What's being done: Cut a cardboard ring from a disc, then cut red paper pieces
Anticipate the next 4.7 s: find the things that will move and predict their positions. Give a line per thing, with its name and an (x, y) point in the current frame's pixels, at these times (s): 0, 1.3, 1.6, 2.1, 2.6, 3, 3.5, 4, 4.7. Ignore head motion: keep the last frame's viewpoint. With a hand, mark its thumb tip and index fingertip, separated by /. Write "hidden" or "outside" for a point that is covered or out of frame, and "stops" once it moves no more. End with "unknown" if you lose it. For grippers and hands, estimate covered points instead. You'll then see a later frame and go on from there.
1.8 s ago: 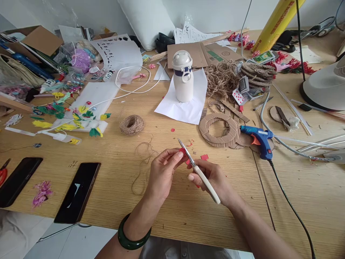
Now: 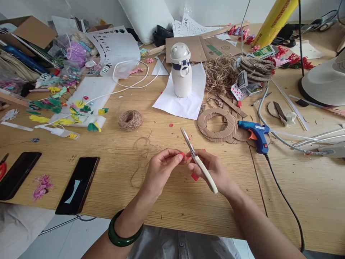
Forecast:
white-handled scissors: (198, 160) (191, 167) (191, 167) (190, 168) (189, 169) (189, 169) (196, 159) (205, 153) (200, 158)
small red paper piece: (184, 155) (177, 154) (177, 154) (175, 155) (173, 157) (172, 157) (170, 151) (187, 158) (183, 155)
left hand: (184, 154)/(184, 155) (177, 151)/(177, 153) (177, 152)/(177, 154) (176, 153)/(177, 154) (174, 154)/(174, 157) (173, 154)/(173, 156) (170, 150)/(170, 151) (188, 159)/(188, 161) (182, 153)/(182, 154)
right hand: (185, 167)/(188, 160) (179, 180)/(185, 171) (179, 180)/(185, 172) (179, 181)/(188, 175) (177, 181)/(184, 176) (178, 182)/(184, 176) (183, 165)/(188, 160) (189, 160)/(193, 150) (186, 162)/(190, 157)

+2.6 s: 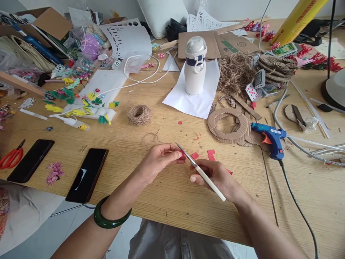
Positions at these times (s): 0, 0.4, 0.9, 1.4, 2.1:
white-handled scissors: (199, 169) (199, 170) (206, 159) (217, 155) (211, 159)
small red paper piece: (183, 156) (182, 156) (180, 149) (198, 158) (194, 155)
left hand: (184, 153)/(184, 155) (184, 153)/(182, 155) (181, 148)/(180, 149) (198, 160)/(198, 162) (192, 152)/(192, 154)
right hand: (187, 181)/(193, 176) (187, 182)/(193, 176) (194, 165)/(197, 160) (201, 160)/(204, 150) (197, 163)/(200, 158)

